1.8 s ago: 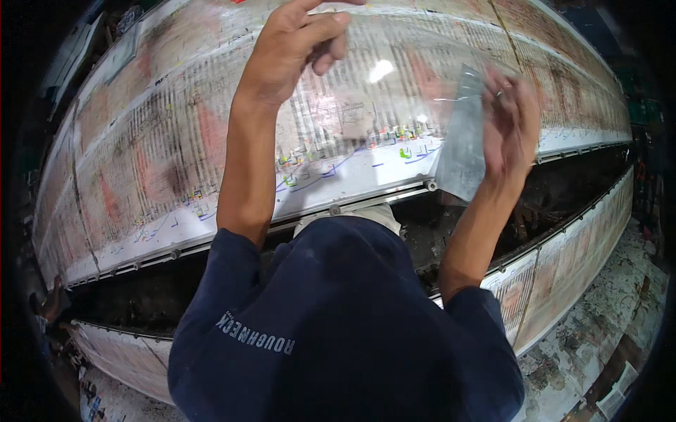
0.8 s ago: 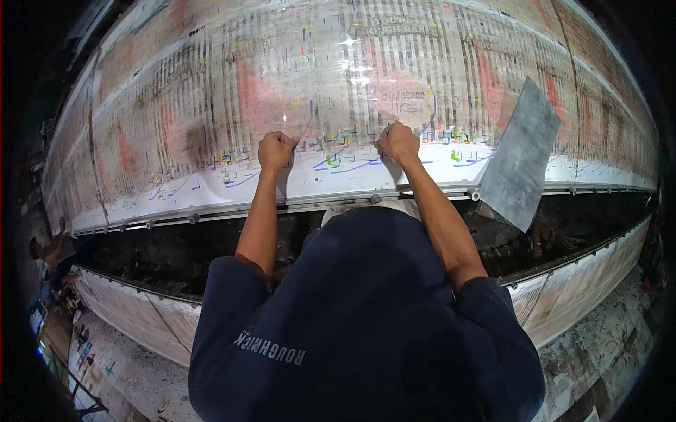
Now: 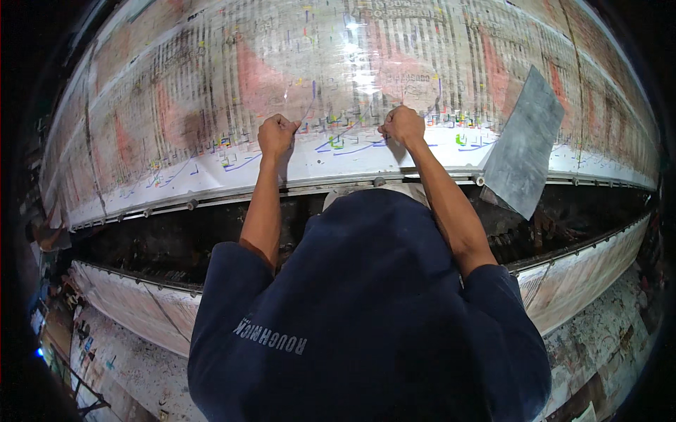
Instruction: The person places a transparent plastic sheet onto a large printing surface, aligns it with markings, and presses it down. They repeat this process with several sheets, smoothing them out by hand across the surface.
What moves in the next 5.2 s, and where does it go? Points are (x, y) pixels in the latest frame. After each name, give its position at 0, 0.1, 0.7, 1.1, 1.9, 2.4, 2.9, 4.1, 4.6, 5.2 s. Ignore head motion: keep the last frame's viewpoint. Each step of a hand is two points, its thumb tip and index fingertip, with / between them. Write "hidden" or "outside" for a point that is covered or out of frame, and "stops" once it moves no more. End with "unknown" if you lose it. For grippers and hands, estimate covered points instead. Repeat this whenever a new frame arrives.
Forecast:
stack of translucent grey plastic sheets: (525, 145) (525, 145) (525, 145) (525, 145) (525, 145) (523, 137) (598, 140) (553, 139) (565, 146) (565, 146)
clear plastic sheet: (346, 76) (345, 76) (344, 77) (347, 76) (394, 57) stops
clear plastic sheet: hidden hidden hidden hidden hidden hidden hidden (543, 138) (495, 133) (470, 147)
left hand: (299, 123)/(288, 129) (300, 123)/(289, 129) (301, 124)/(291, 129) (347, 100)/(347, 84) (357, 71)/(339, 51) (481, 150)/(459, 129) (575, 145)/(569, 134) (551, 106)/(546, 105) (497, 100)/(493, 100) (473, 118)/(473, 121)
right hand: (381, 130)/(390, 128) (381, 130)/(391, 128) (383, 129)/(391, 128) (370, 134)/(371, 107) (467, 122)/(474, 111) (521, 180)/(515, 175) (607, 176)/(607, 165) (543, 187)/(545, 189) (507, 142)/(519, 135) (475, 130)/(484, 122)

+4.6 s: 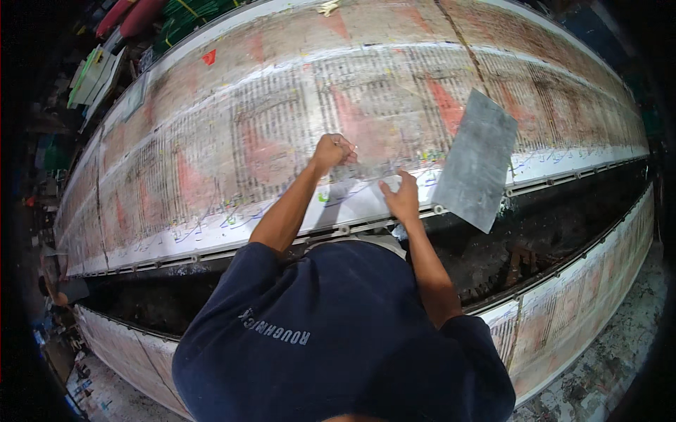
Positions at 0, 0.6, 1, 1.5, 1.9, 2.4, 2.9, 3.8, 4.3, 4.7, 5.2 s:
clear plastic sheet: (364, 179) (329, 200) (333, 188) (330, 145) (287, 162) (301, 150) (305, 148) (304, 148) (308, 146) (324, 133) (324, 133)
left hand: (354, 147)/(354, 148) (340, 173)/(341, 176) (316, 166)/(318, 164) (250, 169)/(248, 173) (256, 185)/(258, 191) (276, 167)/(273, 172) (279, 177)/(271, 183) (280, 176)/(271, 183) (285, 173)/(277, 165) (308, 177)/(303, 146) (385, 176)/(364, 169)
right hand: (382, 183)/(401, 171) (331, 183)/(348, 173) (365, 151)/(364, 151) (465, 152)/(470, 149) (306, 197)/(310, 211) (350, 170)/(349, 171) (350, 189)/(357, 186) (352, 189)/(359, 185) (355, 188)/(361, 180) (403, 181)/(405, 179) (437, 182)/(447, 176)

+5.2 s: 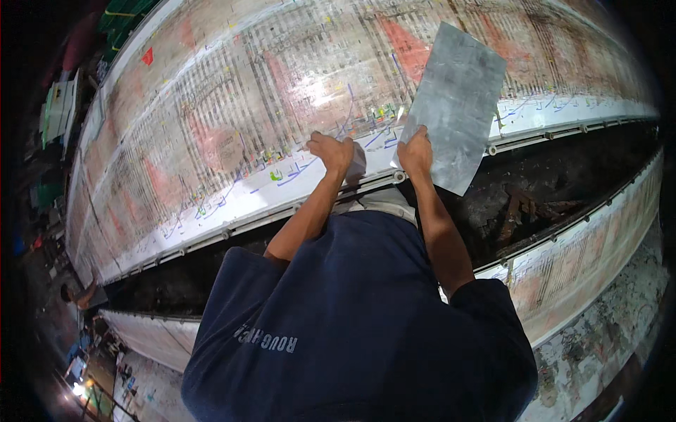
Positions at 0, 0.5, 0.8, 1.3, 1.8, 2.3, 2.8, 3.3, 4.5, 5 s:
stack of translucent grey plastic sheets: (454, 105) (454, 105) (454, 105) (454, 105) (454, 105) (454, 105) (454, 105) (458, 111) (546, 87) (546, 86)
clear plastic sheet: (378, 132) (352, 93) (345, 84) (339, 91) (343, 94) (344, 91) (345, 95) (348, 69) stops
left hand: (343, 139)/(318, 134) (307, 117)/(303, 119) (304, 118)/(297, 123) (302, 118)/(297, 124) (304, 120)/(299, 127) (307, 121)/(295, 118) (356, 103)/(341, 81) (365, 95)/(355, 85) (528, 110)/(522, 82) (526, 109)/(527, 93)
right hand: (403, 139)/(417, 130) (389, 124)/(391, 124) (392, 124)/(396, 122) (392, 122)/(396, 121) (397, 123)/(398, 120) (398, 121)/(400, 118) (397, 142)/(390, 125) (468, 165)/(469, 165) (559, 131)/(563, 127) (554, 135)/(560, 131)

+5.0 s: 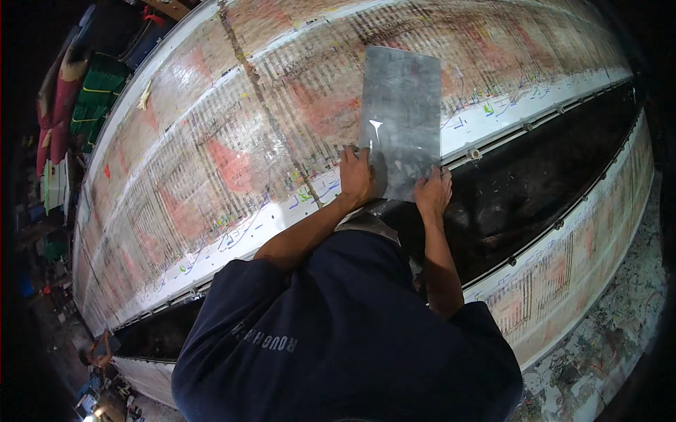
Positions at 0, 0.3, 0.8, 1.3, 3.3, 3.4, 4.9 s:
clear plastic sheet: hidden (400, 125) (403, 119) (329, 139) (261, 156) (260, 156) (254, 155)
left hand: (368, 166)/(365, 146) (385, 167)/(386, 160) (380, 142)/(381, 157) (293, 121)/(301, 108) (233, 188)/(231, 193) (233, 188)/(231, 193) (264, 167)/(252, 149)
right hand: (425, 179)/(439, 169) (393, 153)/(394, 157) (436, 85)/(438, 85) (358, 161)/(370, 155) (288, 169)/(299, 167) (288, 168)/(299, 166) (304, 192)/(301, 177)

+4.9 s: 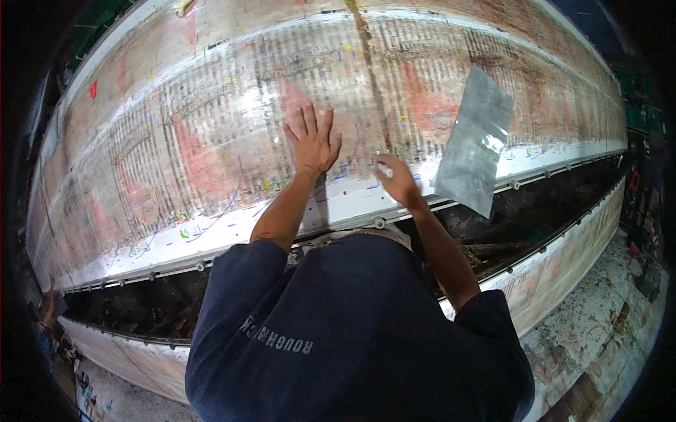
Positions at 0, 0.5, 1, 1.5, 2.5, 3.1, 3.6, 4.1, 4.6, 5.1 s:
stack of translucent grey plastic sheets: (476, 141) (474, 134) (556, 132) (533, 139) stops
clear plastic sheet: hidden hidden hidden hidden (522, 138) (523, 135) (524, 137) (525, 140) (560, 134) (488, 103)
left hand: (339, 134)/(331, 109) (433, 155)/(418, 143) (537, 141)/(535, 112) (506, 153)/(504, 128) (501, 135)/(497, 140) (505, 134)/(501, 142) (506, 136)/(500, 143) (487, 155)/(481, 146) (550, 136)/(542, 132) (485, 84)/(484, 77)
right hand: (382, 175)/(382, 158) (482, 191)/(481, 190) (576, 169)/(577, 158) (529, 182)/(531, 179) (503, 156)/(503, 153) (498, 150)/(500, 149) (500, 150)/(499, 152) (556, 144)/(555, 144) (555, 151)/(551, 148) (489, 139)/(486, 131)

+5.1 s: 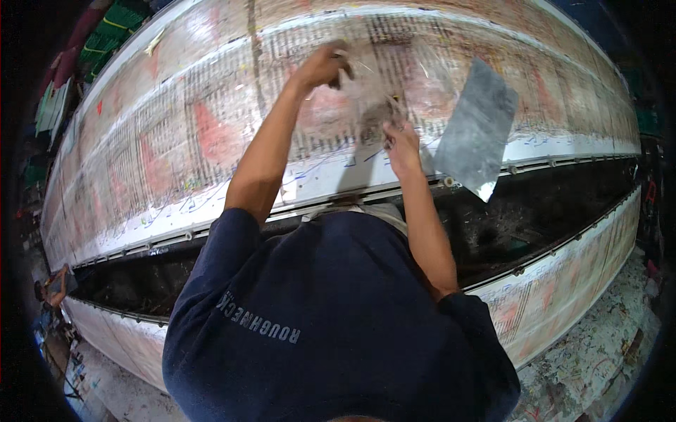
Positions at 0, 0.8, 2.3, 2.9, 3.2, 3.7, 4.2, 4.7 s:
stack of translucent grey plastic sheets: (477, 129) (477, 129) (477, 129) (477, 129) (477, 129) (477, 129) (470, 125) (544, 111)
clear plastic sheet: (375, 84) (325, 116) (321, 118) (321, 124) (306, 113) (306, 105) stops
left hand: (348, 61)/(353, 56) (272, 134)/(268, 140) (271, 135)/(264, 142) (302, 152)/(291, 139) (307, 157)/(291, 137) (308, 116)/(294, 102) (418, 130)/(406, 125) (525, 118)/(512, 90)
right hand: (387, 126)/(388, 119) (353, 142)/(367, 140) (352, 146)/(363, 143) (347, 122)/(341, 129) (304, 69)/(301, 76) (398, 131)/(398, 125) (484, 174)/(484, 177) (579, 134)/(574, 125)

